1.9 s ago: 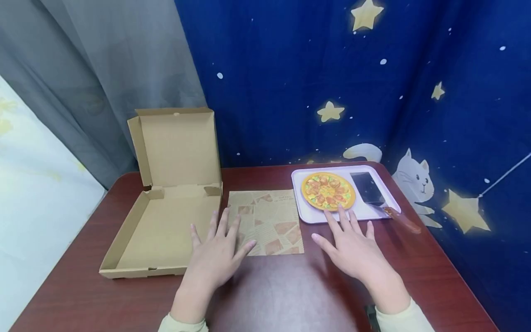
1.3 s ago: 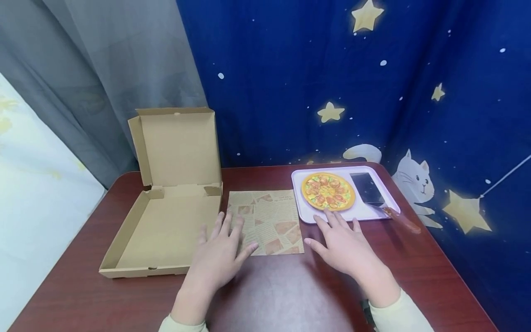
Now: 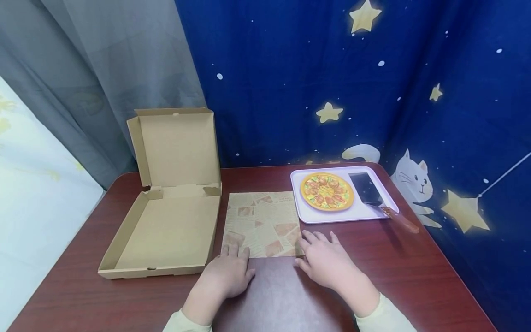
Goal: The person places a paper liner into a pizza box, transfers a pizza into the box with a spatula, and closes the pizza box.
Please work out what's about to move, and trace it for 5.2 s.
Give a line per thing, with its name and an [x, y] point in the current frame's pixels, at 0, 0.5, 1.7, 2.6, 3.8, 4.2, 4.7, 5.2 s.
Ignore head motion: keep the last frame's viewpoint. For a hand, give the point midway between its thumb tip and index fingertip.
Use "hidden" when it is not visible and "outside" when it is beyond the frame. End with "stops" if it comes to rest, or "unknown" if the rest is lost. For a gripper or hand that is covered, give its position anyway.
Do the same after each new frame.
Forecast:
brown printed paper liner: [261, 223] [262, 227] [272, 240] [276, 242] [274, 241] [269, 241] [268, 242] [258, 238]
left hand: [247, 260] [245, 255] [251, 261] [260, 261] [239, 232] [237, 237] [228, 234] [219, 226]
right hand: [292, 251] [295, 253] [289, 268] [288, 271] [291, 273] [292, 273] [293, 274] [293, 268]

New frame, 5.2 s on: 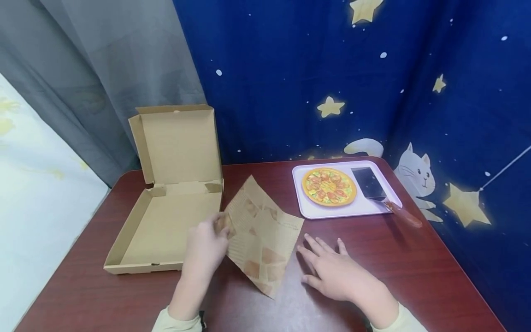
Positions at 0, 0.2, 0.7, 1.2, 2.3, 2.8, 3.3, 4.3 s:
brown printed paper liner: [260, 234] [243, 219] [197, 204] [165, 210] [176, 222] [177, 224] [219, 221] [219, 221]
cardboard pizza box: [175, 196] [175, 196] [175, 196] [175, 196] [175, 196] [175, 196] [175, 194] [196, 192]
left hand: [220, 222] [201, 213] [151, 210] [115, 220] [131, 223] [128, 224] [118, 231] [135, 240]
right hand: [295, 263] [297, 262] [310, 253] [314, 257] [315, 260] stops

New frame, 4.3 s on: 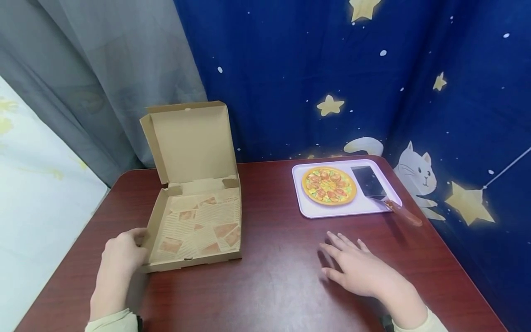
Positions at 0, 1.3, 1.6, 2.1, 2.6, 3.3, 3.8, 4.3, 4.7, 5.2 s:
cardboard pizza box: [195, 192] [214, 188] stops
metal spatula with wooden handle: [382, 198] [382, 198] [382, 198] [381, 198] [381, 199] [381, 197] [400, 200] [411, 228] [409, 232] [392, 226]
left hand: [135, 240] [157, 236] [159, 235] [163, 227] [171, 227] [173, 229] [170, 229] [178, 226] [182, 226] [204, 221]

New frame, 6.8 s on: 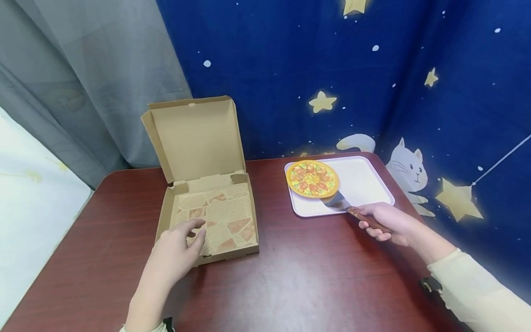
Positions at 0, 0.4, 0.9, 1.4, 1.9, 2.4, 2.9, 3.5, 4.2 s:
small round pizza: [313, 179] [313, 178] [313, 180] [313, 179] [314, 179] [304, 177] [279, 184] [246, 190] [212, 201]
metal spatula with wooden handle: [341, 205] [338, 202] [338, 202] [340, 201] [345, 201] [341, 201] [322, 205] [288, 207] [247, 208]
left hand: [200, 227] [200, 228] [197, 229] [193, 231] [192, 232] [192, 233] [187, 233] [187, 235] [188, 245]
right hand: [351, 215] [345, 211] [343, 209] [349, 209] [355, 211] [352, 209] [335, 213] [302, 214] [254, 210]

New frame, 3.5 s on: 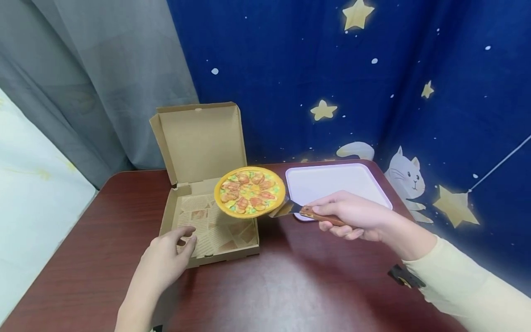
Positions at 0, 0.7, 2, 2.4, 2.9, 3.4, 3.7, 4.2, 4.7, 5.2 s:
small round pizza: [250, 192] [215, 203] [213, 215] [213, 215] [214, 218] stops
metal spatula with wooden handle: [290, 208] [250, 209] [244, 212] [248, 212] [261, 218] [269, 217] [274, 217] [279, 217] stops
left hand: [191, 234] [192, 245] [162, 247] stops
right hand: [303, 215] [257, 211] [247, 211] [249, 210] [262, 209] [270, 206] [273, 205] [278, 204] [278, 205] [283, 205]

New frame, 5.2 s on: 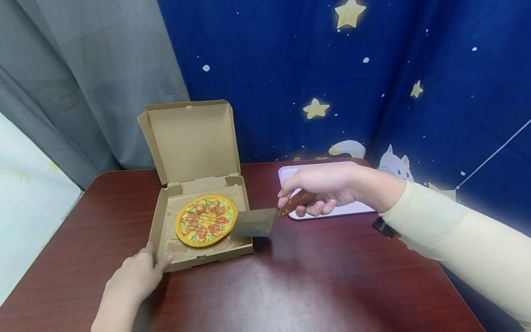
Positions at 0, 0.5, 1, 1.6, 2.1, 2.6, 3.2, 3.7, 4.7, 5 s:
cardboard pizza box: [199, 189] [199, 189] [199, 189] [199, 189] [199, 189] [199, 189] [200, 189] [200, 189] [229, 190] [229, 190]
metal spatula with wooden handle: [275, 216] [282, 203] [295, 182] [335, 184] [358, 194] [359, 200] [359, 202] [353, 201] stops
left hand: [153, 248] [155, 248] [154, 248] [155, 248] [155, 248] [155, 248] [157, 246] [155, 247] [187, 250] [189, 249]
right hand: [277, 204] [292, 202] [309, 194] [342, 194] [362, 202] [364, 207] [360, 209] [293, 215] [274, 230] [274, 230]

